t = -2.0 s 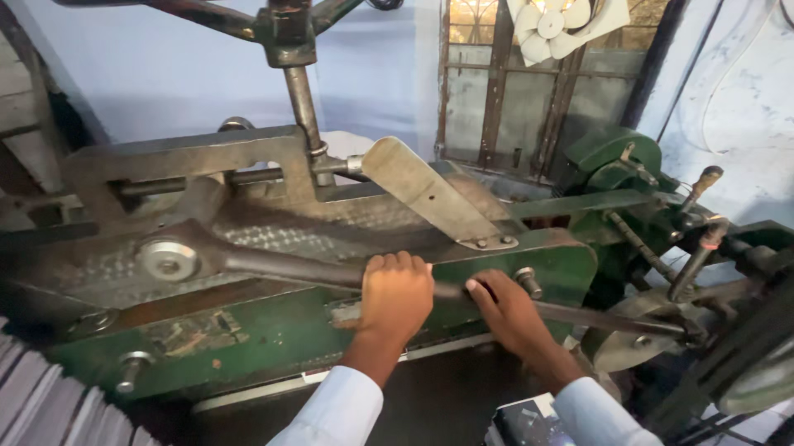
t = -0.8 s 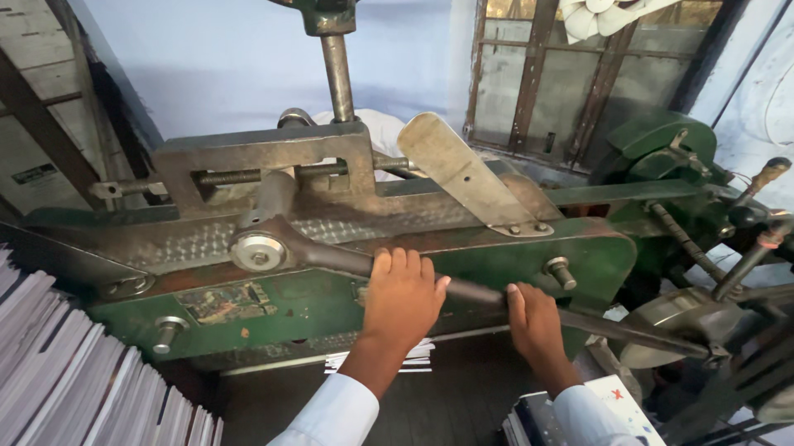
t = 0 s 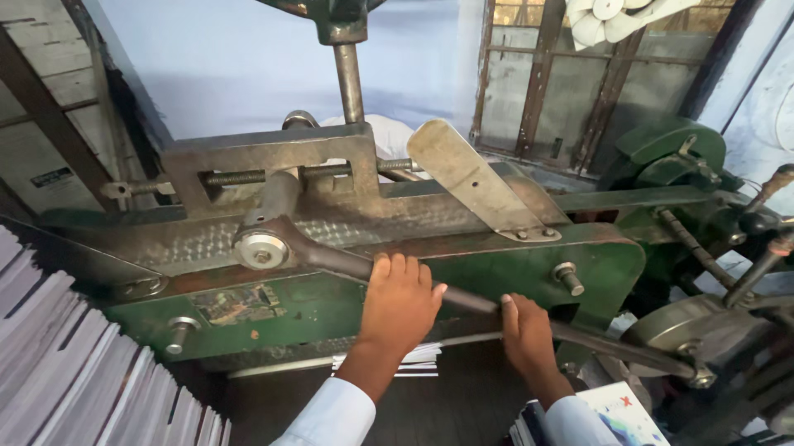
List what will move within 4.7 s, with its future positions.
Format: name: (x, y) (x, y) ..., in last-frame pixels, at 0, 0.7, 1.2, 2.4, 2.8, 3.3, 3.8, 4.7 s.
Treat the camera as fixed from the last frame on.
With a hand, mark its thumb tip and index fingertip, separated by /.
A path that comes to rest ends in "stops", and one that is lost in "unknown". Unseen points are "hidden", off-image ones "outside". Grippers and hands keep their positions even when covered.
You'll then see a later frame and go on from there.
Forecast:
large metal handwheel: (337, 7) (337, 7) (337, 7) (337, 7) (337, 7) (337, 7) outside outside
left hand: (446, 287)/(417, 275) (416, 279)/(389, 271) (385, 267)/(358, 261) (344, 234)/(317, 227) (346, 235)/(318, 228) (275, 93)/(253, 60) (195, 8)/outside outside
right hand: (509, 299)/(509, 313) (482, 293)/(482, 306) (456, 284)/(457, 298) (427, 259)/(428, 264) (429, 257)/(433, 270) (342, 148)/(344, 128) outside outside

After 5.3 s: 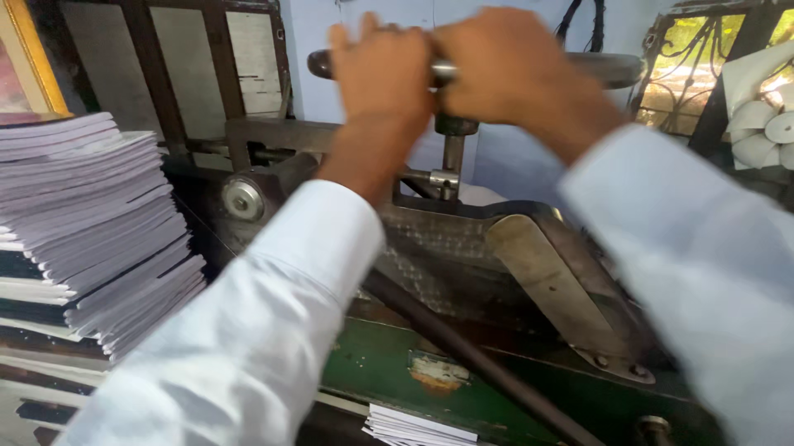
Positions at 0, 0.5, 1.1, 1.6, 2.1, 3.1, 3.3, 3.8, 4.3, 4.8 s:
large metal handwheel: (471, 71) (489, 72) (474, 80) (473, 78) (467, 79) (493, 79) (481, 84) (480, 82) (465, 80) (467, 83)
left hand: (428, 87)/(423, 58) (532, 48)/(522, 31) (422, 17)/(404, 21) (417, 35)/(393, 62) (643, 112)/(651, 61) (506, 125)/(538, 69) (435, 93)/(415, 5) (448, 88)/(413, 48) (597, 58)/(594, 47) (713, 120)/(759, 69)
right hand: (451, 94)/(451, 64) (679, 100)/(686, 52) (686, 94)/(693, 53) (686, 53)/(668, 27) unknown

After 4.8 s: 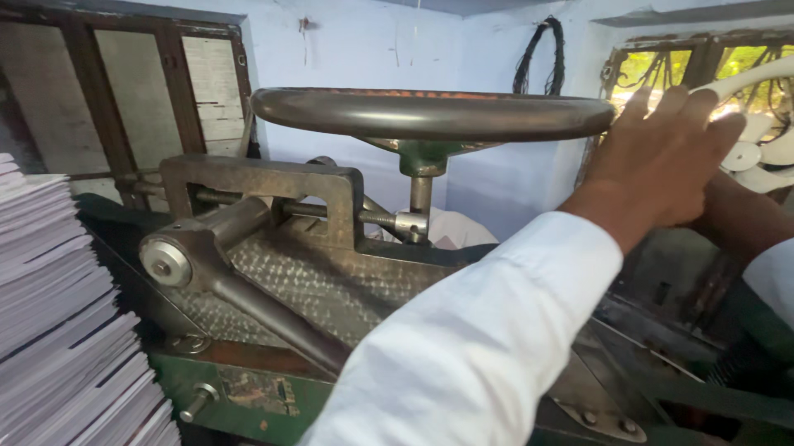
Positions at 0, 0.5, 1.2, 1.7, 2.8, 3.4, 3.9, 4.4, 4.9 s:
left hand: (689, 169)/(735, 118) (558, 260)/(598, 227) (398, 392)/(412, 370) outside outside outside outside outside outside
right hand: (614, 212)/(611, 174) (605, 255)/(599, 217) (480, 445)/(480, 401) outside outside outside outside outside outside

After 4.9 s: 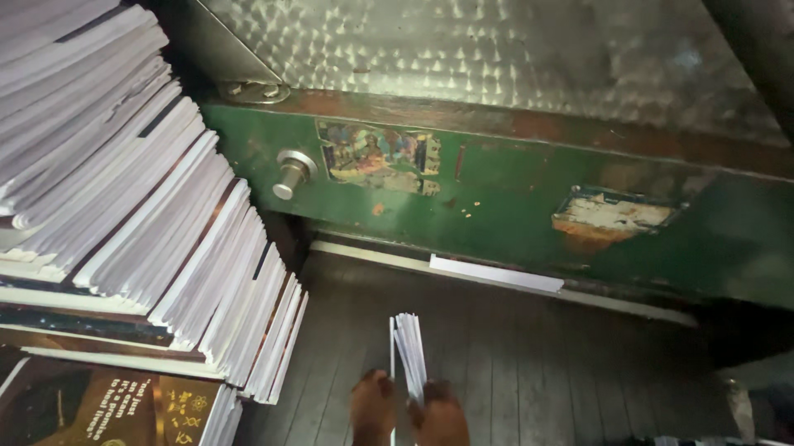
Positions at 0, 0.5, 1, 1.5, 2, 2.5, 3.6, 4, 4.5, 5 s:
bunch of white paper trimmings: (412, 362) (390, 394) outside outside outside outside hidden hidden hidden hidden
small stack of brown notebooks: (496, 274) (496, 274) (496, 274) (496, 274) (496, 274) (496, 274) (496, 274) (488, 279) (491, 283) (494, 300)
left hand: (389, 380)/(385, 377) (395, 425)/(379, 416) outside outside outside outside (428, 292)/(413, 267) (442, 281)/(437, 258) (442, 284)/(443, 269) (434, 340)/(428, 308)
right hand: (412, 402)/(426, 386) (377, 438)/(387, 414) outside outside outside outside (534, 302)/(552, 289) (544, 299)/(547, 284) (550, 307)/(550, 290) (554, 351)/(555, 322)

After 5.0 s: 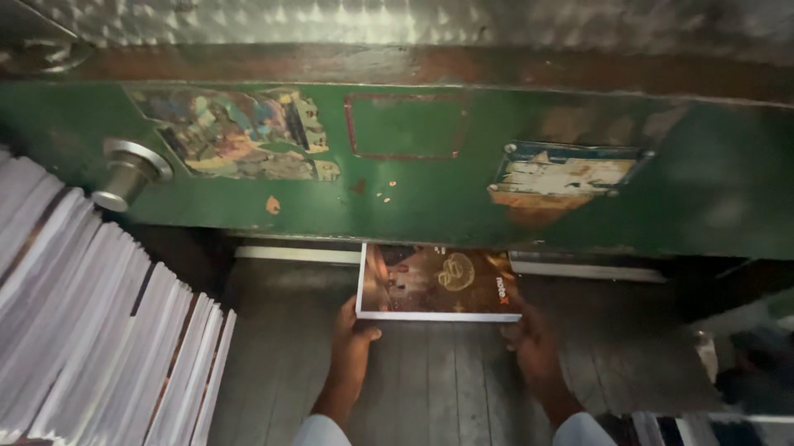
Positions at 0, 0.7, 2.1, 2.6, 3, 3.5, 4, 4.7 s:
small stack of brown notebooks: (439, 280) (408, 382) outside outside outside outside outside outside
left hand: (375, 334)/(367, 297) (325, 422)/(330, 422) outside outside outside outside outside outside
right hand: (510, 328)/(510, 296) (498, 445)/(493, 438) outside outside outside outside outside outside

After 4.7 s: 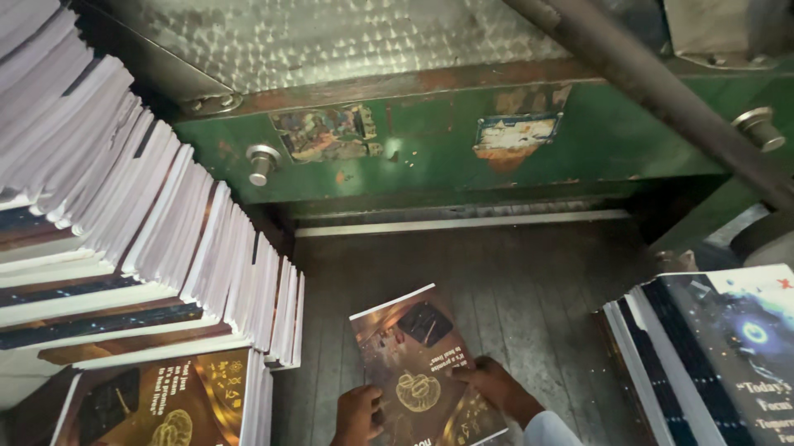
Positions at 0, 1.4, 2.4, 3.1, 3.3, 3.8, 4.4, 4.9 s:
small stack of brown notebooks: (419, 369) (639, 326) outside outside outside outside outside outside
left hand: (377, 389)/(381, 391) (533, 337)/(538, 334) outside outside outside outside/(785, 367) outside/(771, 353) outside/(783, 347)
right hand: (453, 372)/(460, 373) (712, 343)/(678, 330) outside outside outside outside outside outside

